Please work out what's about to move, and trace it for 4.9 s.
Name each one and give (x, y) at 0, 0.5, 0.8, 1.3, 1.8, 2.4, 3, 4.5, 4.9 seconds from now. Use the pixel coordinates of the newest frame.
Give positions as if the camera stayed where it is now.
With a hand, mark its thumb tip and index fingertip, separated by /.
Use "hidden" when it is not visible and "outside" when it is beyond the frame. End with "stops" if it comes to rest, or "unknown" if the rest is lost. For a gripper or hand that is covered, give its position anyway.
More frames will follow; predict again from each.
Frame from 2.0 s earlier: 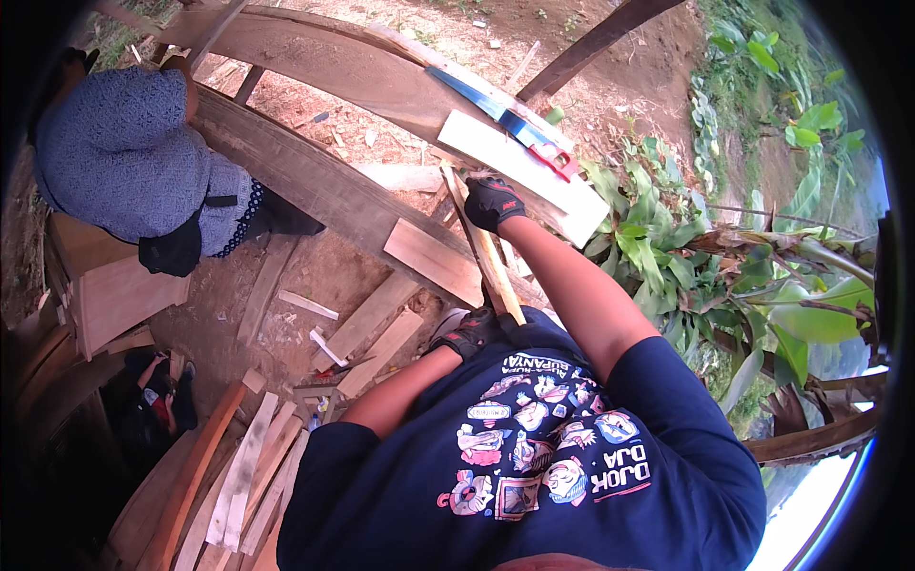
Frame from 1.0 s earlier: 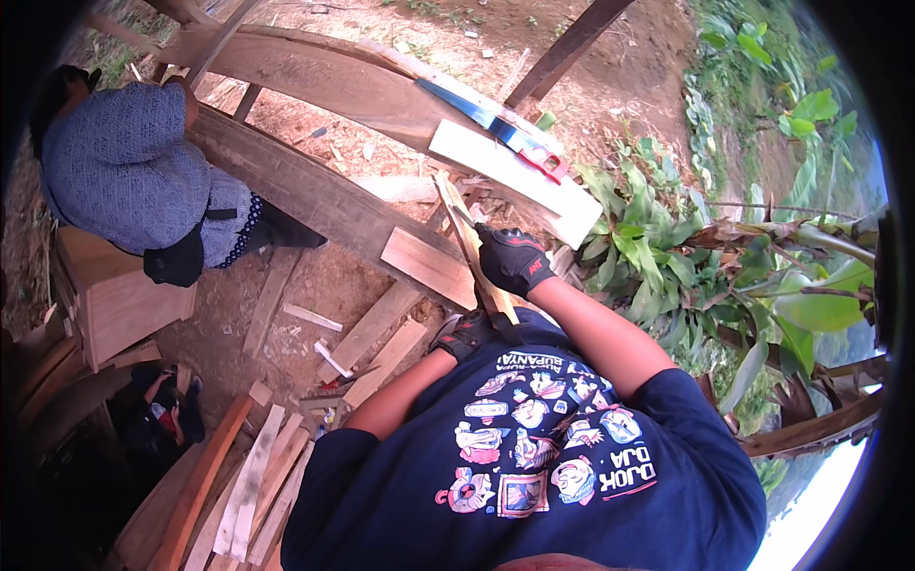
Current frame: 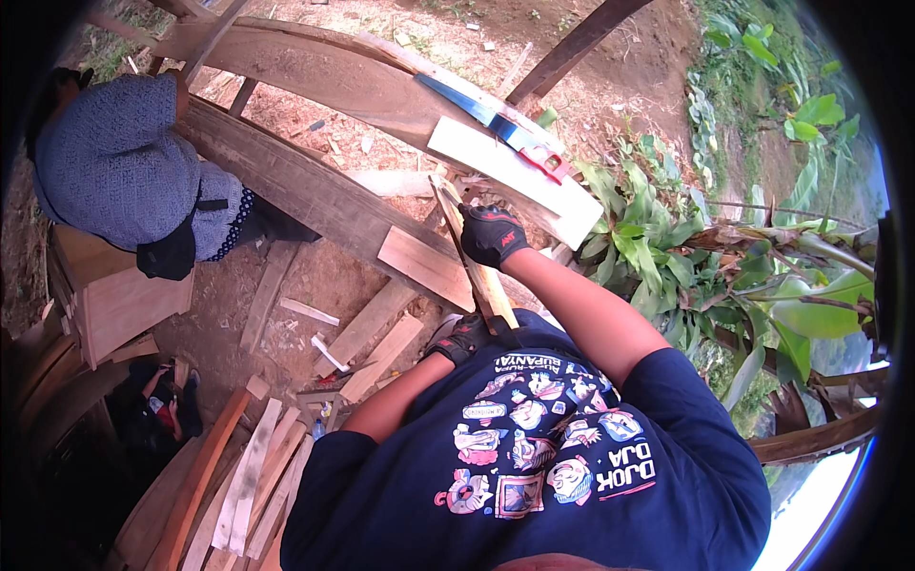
tapered light wooden plank: (472, 257) (463, 232) (458, 237) (459, 235) (458, 234) (421, 240) (446, 301) (476, 350) (485, 355)
blue-handled metal file: hidden hidden (490, 232) (458, 187) (481, 214) (508, 247) (558, 206) (579, 238) (628, 231)
left hand: (501, 332)/(501, 322) (499, 316)/(464, 265) (491, 319)/(462, 277) (493, 317)/(451, 268) (493, 317)/(457, 268) (428, 318)/(438, 300) (394, 381)/(409, 350) (388, 426)/(410, 369) (409, 433)/(429, 366)
right hand: (469, 231)/(463, 216) (486, 218)/(487, 219) (489, 239)/(491, 222) (466, 201)/(468, 198) (459, 184)/(461, 187) (515, 262)/(516, 250) (549, 228)/(553, 225) (577, 266)/(587, 247) (608, 254)/(614, 260)

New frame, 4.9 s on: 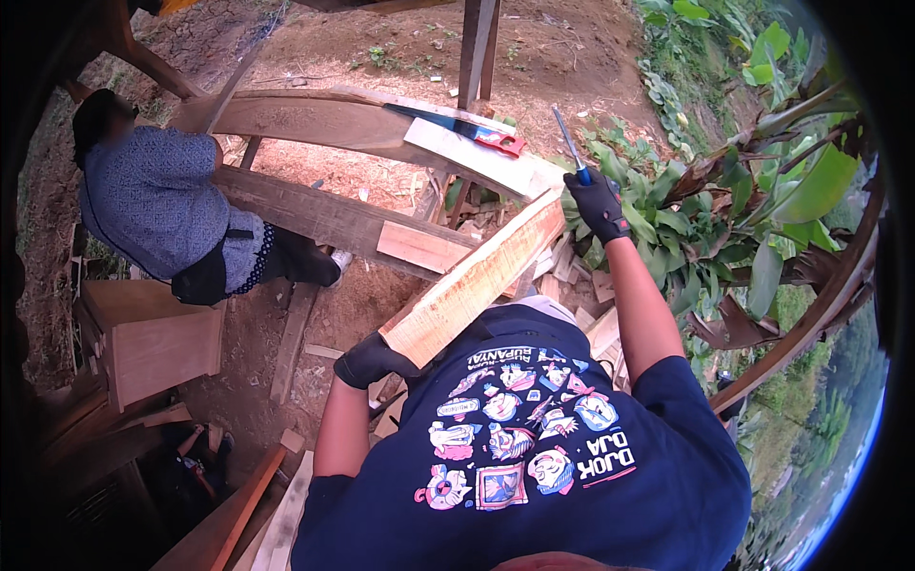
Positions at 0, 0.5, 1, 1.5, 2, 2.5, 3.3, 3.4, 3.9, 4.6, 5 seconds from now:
tapered light wooden plank: (475, 280) (482, 253) (476, 255) (431, 225) (457, 150) (469, 162) (467, 160) (467, 159) (460, 164) (473, 149) (473, 149)
blue-handled metal file: (575, 156) (467, 222) (460, 225) (620, 212) (653, 293) (662, 312) (645, 301) (645, 303) (642, 310) (624, 296) (622, 268)
left hand: (416, 371)/(428, 310) (453, 348)/(452, 323) (453, 342)/(460, 323) (437, 295)/(452, 277) (495, 177)/(491, 162) (489, 201)/(503, 205) (514, 186)/(519, 181) (513, 185)/(517, 180) (519, 185)/(523, 192) (397, 82)/(407, 45) (553, 386)/(727, 59)
right hand: (565, 180)/(576, 187) (467, 259)/(464, 245) (476, 235)/(478, 228) (598, 222)/(604, 209) (630, 302)/(631, 298) (641, 319)/(641, 317) (626, 314)/(627, 312) (626, 316)/(626, 314) (624, 324)/(624, 322) (610, 310)/(613, 311) (610, 288)/(611, 288)

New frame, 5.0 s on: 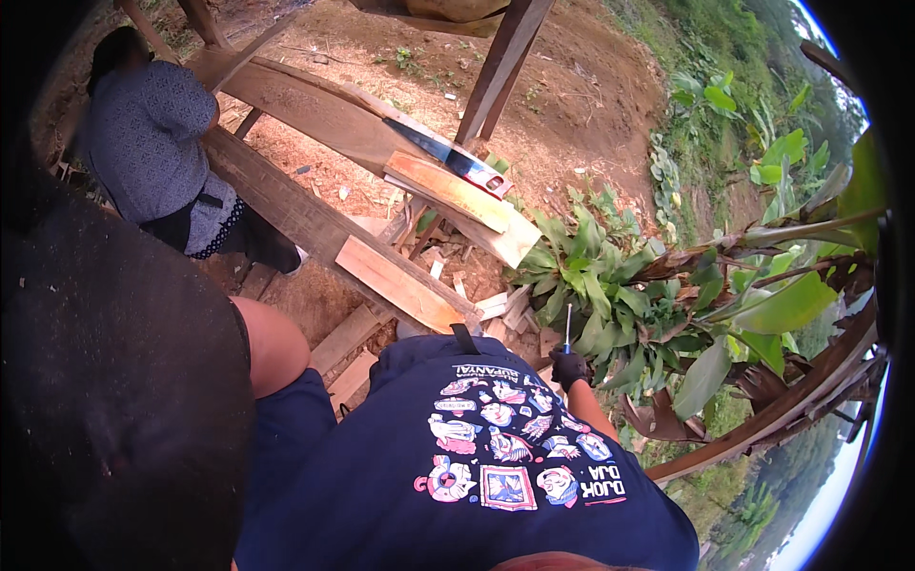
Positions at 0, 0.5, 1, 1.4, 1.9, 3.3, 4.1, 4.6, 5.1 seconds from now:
blue-handled metal file: (568, 337) (565, 354) (557, 353) (563, 348) (551, 352) hidden (532, 419) (539, 400) (545, 405)
left hand: (348, 528)/outside (306, 570)/outside (426, 570)/outside outside (370, 399)/(326, 369) (375, 267)/(338, 234) (371, 269)/(338, 240) (441, 236)/(437, 197) (465, 204)/(470, 180)
right hand: (550, 352)/(552, 352) (546, 369)/(548, 371) (540, 369)/(542, 370) (544, 361)/(546, 363) (540, 365)/(543, 370) (473, 454)/(482, 450) (517, 438)/(515, 429) (528, 409)/(529, 418) (476, 485)/(480, 475)

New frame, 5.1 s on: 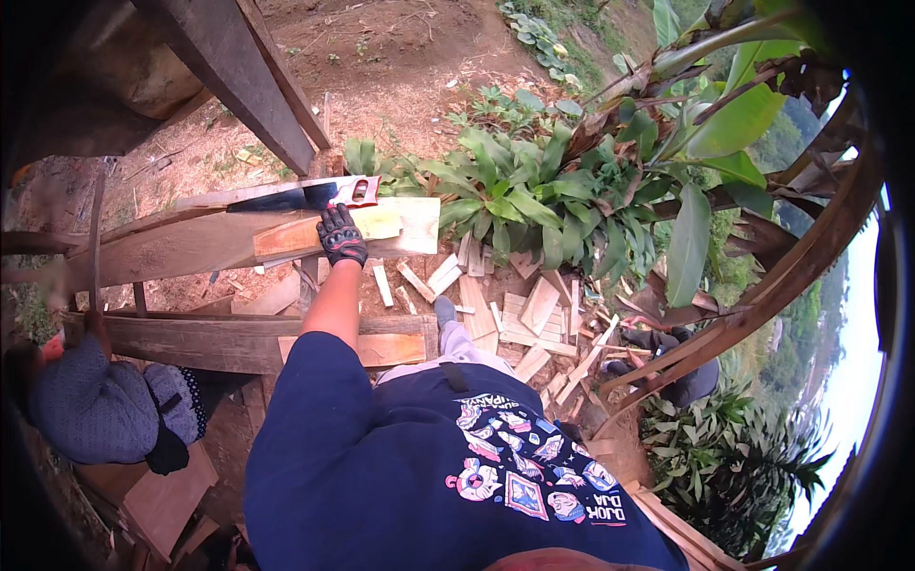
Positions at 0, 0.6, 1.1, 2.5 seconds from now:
tapered light wooden plank: (327, 231) (317, 259) (359, 396) (362, 425)
blue-handled metal file: (551, 348) (561, 349) (455, 275) (378, 350)
left hand: (351, 229)/(338, 204) (341, 265)/(335, 234) (401, 379)/(376, 344) (420, 418)/(416, 392)
right hand: (543, 441)/(541, 430) (552, 366)/(557, 366) (466, 294)/(465, 289) (391, 355)/(395, 350)

